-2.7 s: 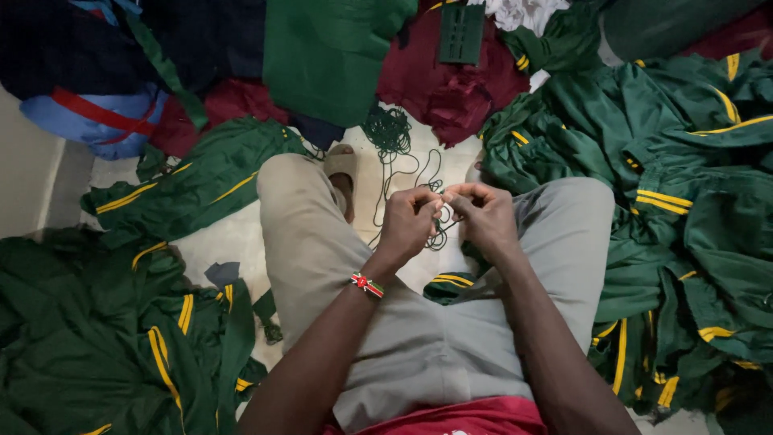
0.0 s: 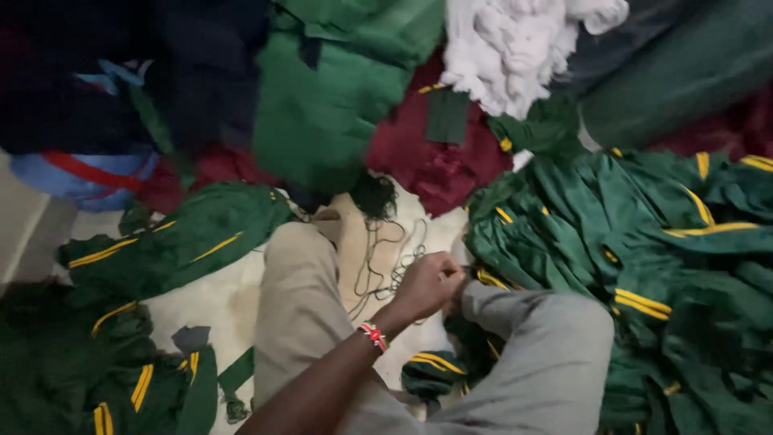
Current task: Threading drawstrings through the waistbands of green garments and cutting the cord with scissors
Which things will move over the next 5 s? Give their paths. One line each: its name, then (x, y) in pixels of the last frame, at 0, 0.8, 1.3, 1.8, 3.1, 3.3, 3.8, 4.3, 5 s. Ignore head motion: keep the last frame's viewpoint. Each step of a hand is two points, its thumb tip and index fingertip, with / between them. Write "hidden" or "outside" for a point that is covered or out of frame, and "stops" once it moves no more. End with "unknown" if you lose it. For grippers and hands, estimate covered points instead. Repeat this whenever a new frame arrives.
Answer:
green shorts with yellow stripes: (540, 127) (540, 127) (540, 127) (540, 127) (493, 202) (394, 260) (453, 258) (453, 262) (509, 292)
metal scissors: hidden (430, 134) (500, 118) (450, 132) stops
thin white threading tool: hidden (455, 152) (492, 170) (506, 155) (565, 211) (581, 227) (515, 240) (534, 192) (643, 145)
dark green drawstring cord: (393, 266) (437, 206) (460, 195) (471, 181) (395, 337) (379, 369) (364, 376) (360, 368) (348, 387)
left hand: (467, 274)/(465, 273) (444, 164)/(448, 158) (496, 137)/(490, 141) (498, 127)/(507, 104) (359, 259)/(360, 255) (348, 249)/(332, 253) (435, 290)/(427, 218) (341, 246)/(331, 242) (452, 323)/(460, 260)
right hand: (709, 268)/(734, 259) (463, 166)/(470, 186) (488, 190)/(499, 207) (499, 176)/(509, 194) (600, 215)/(636, 204) (546, 253)/(585, 268) (487, 300)/(520, 307) (516, 225)/(553, 249) (624, 199)/(656, 244)

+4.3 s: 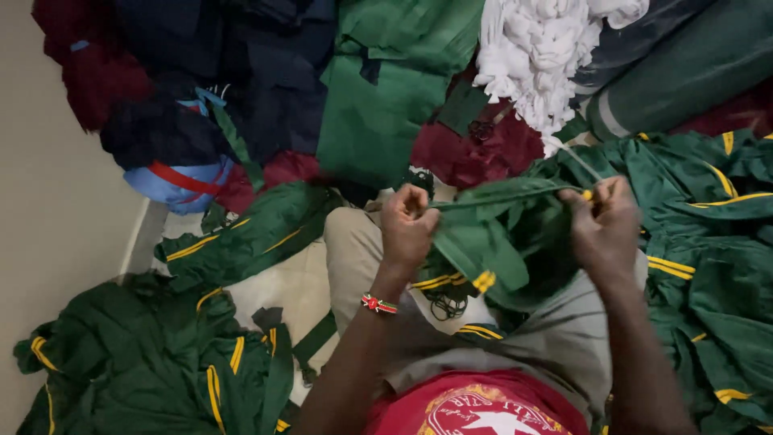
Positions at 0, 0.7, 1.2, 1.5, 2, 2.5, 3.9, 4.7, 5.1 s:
green shorts with yellow stripes: (501, 236) (556, 258) (509, 257) (505, 264) (508, 269) (499, 265) (520, 285) (510, 283) (515, 261)
thin white threading tool: (580, 163) (661, 122) (626, 158) (606, 166) (574, 180) (568, 212) hidden hidden hidden
dark green drawstring cord: (447, 304) (450, 306) (461, 308) (486, 296) (531, 273) (583, 247) hidden hidden (458, 306)
left hand: (432, 212)/(426, 209) (526, 255)/(530, 212) (506, 216)/(526, 218) (506, 189)/(537, 181) (526, 222)/(553, 208) (517, 234)/(551, 216) (521, 243)/(555, 217) (559, 226)/(538, 240) (511, 206)/(483, 233)
right hand: (566, 190)/(596, 205) (649, 160)/(673, 190) (619, 194)/(614, 192) (588, 188)/(613, 198) (613, 170)/(609, 200) (597, 205)/(616, 242) (547, 226)/(556, 214) (569, 198)/(547, 207) (670, 229)/(621, 225)

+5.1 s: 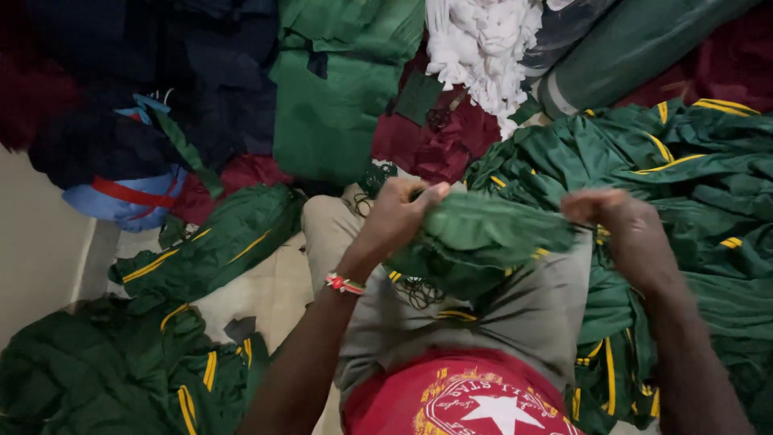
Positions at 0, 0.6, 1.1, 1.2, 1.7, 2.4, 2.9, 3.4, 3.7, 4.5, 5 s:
green shorts with yellow stripes: (477, 242) (475, 263) (471, 267) (477, 265) (490, 238) (480, 260) (472, 264) (493, 247) (494, 260) (491, 221) (486, 224)
left hand: (457, 187)/(434, 216) (476, 218)/(482, 196) (494, 221)/(494, 217) (498, 213)/(498, 211) (468, 193)/(428, 210) (484, 208)/(497, 199) (481, 214)/(484, 207) (474, 216)/(483, 210) (498, 213)/(493, 198) (443, 178)/(439, 186) (454, 197)/(442, 232)
right hand: (605, 196)/(564, 196) (480, 217)/(485, 198) (521, 200)/(524, 211) (518, 198)/(518, 205) (578, 212)/(578, 224) (491, 209)/(498, 191) (469, 222)/(476, 199) (523, 196)/(532, 199) (510, 200)/(517, 205) (586, 180)/(579, 188) (586, 205)/(596, 171)

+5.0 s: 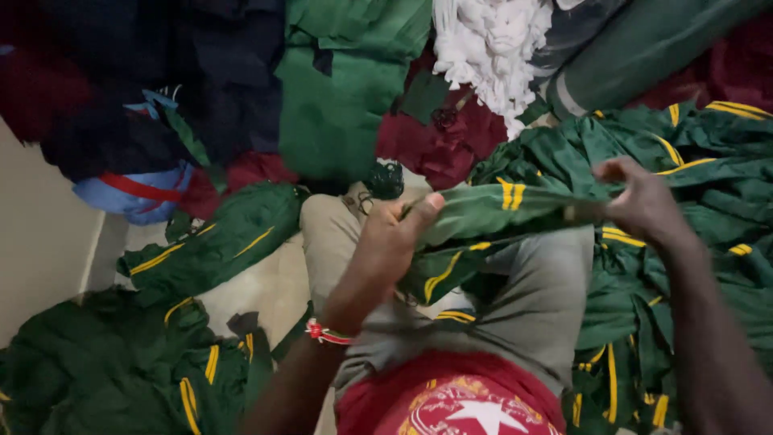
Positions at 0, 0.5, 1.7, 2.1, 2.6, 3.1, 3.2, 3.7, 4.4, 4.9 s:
green shorts with yellow stripes: (483, 230) (473, 262) (482, 252) (490, 272) (474, 279) (486, 255) (487, 246) (500, 259) (474, 275) (484, 270)
left hand: (448, 203)/(435, 237) (486, 191)/(494, 190) (450, 220)/(469, 207) (507, 240)/(507, 237) (494, 224)/(498, 212) (468, 211)/(458, 227) (456, 207)/(445, 225) (451, 215)/(420, 254) (495, 204)/(501, 198) (471, 221)/(477, 213)
right hand: (587, 213)/(598, 179) (490, 180)/(500, 165) (547, 196)/(552, 205) (554, 209)/(558, 221) (501, 204)/(509, 218) (543, 206)/(543, 215) (568, 199)/(572, 204) (602, 191)/(604, 184) (478, 205)/(483, 180) (517, 210)/(522, 209)

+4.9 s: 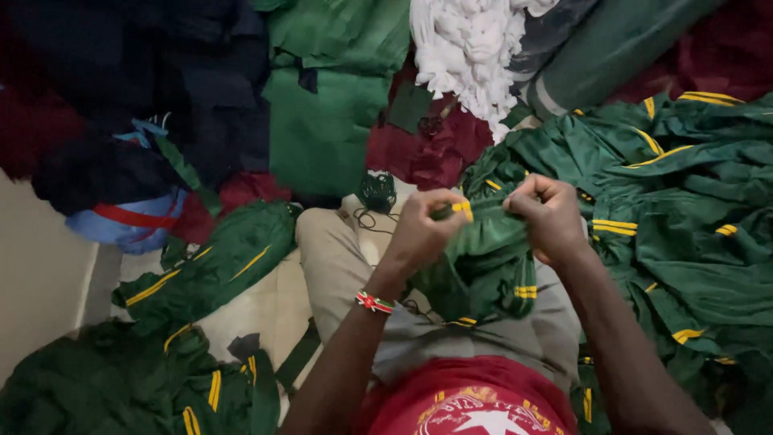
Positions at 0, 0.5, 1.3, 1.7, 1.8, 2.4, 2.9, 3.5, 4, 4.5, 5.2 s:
green shorts with yellow stripes: (481, 263) (465, 181) (469, 278) (466, 294) (475, 283) (466, 260) (456, 258) (461, 262) (454, 267) (448, 286) (445, 294)
dark green drawstring cord: (417, 308) (398, 228) hidden hidden hidden hidden hidden (389, 304) (392, 305) hidden hidden
left hand: (464, 216)/(469, 208) (436, 155)/(459, 134) (498, 231)/(491, 224) (473, 251)/(444, 274) (449, 248)/(419, 273) (416, 244)/(393, 276) (454, 216)/(457, 208) (445, 232)/(454, 222) (425, 244)/(441, 229) (459, 245)/(464, 235) (459, 235)/(458, 248)
right hand: (507, 203)/(512, 201) (466, 138)/(470, 129) (505, 200)/(499, 212) (511, 239)/(505, 245) (531, 228)/(533, 234) (544, 231)/(558, 197) (475, 214)/(496, 199) (499, 211)/(497, 211) (480, 225)/(488, 220) (465, 246)/(469, 232) (472, 240)/(479, 247)

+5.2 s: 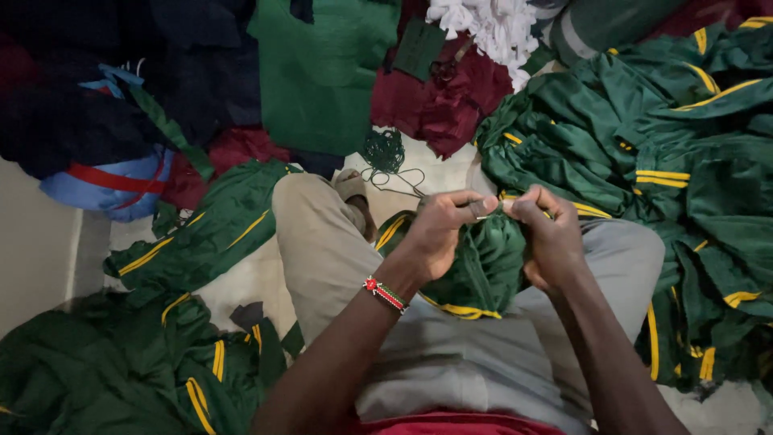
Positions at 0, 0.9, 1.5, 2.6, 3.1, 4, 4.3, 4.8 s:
green shorts with yellow stripes: (477, 266) (460, 257) (487, 239) (375, 216) (450, 235) (479, 204) (439, 179) (445, 222)
left hand: (498, 194)/(495, 210) (483, 195)/(491, 208) (484, 231)/(485, 223) (370, 180)/(376, 176) (429, 221)/(424, 184) (468, 155)/(439, 163) (390, 108)/(380, 111) (297, 97)/(295, 99)
right hand: (509, 200)/(516, 209) (489, 201)/(472, 184) (557, 165)/(537, 179) (662, 191)/(657, 170) (496, 190)/(503, 182) (534, 163)/(531, 137) (502, 199)/(502, 182) (587, 311)/(602, 263)

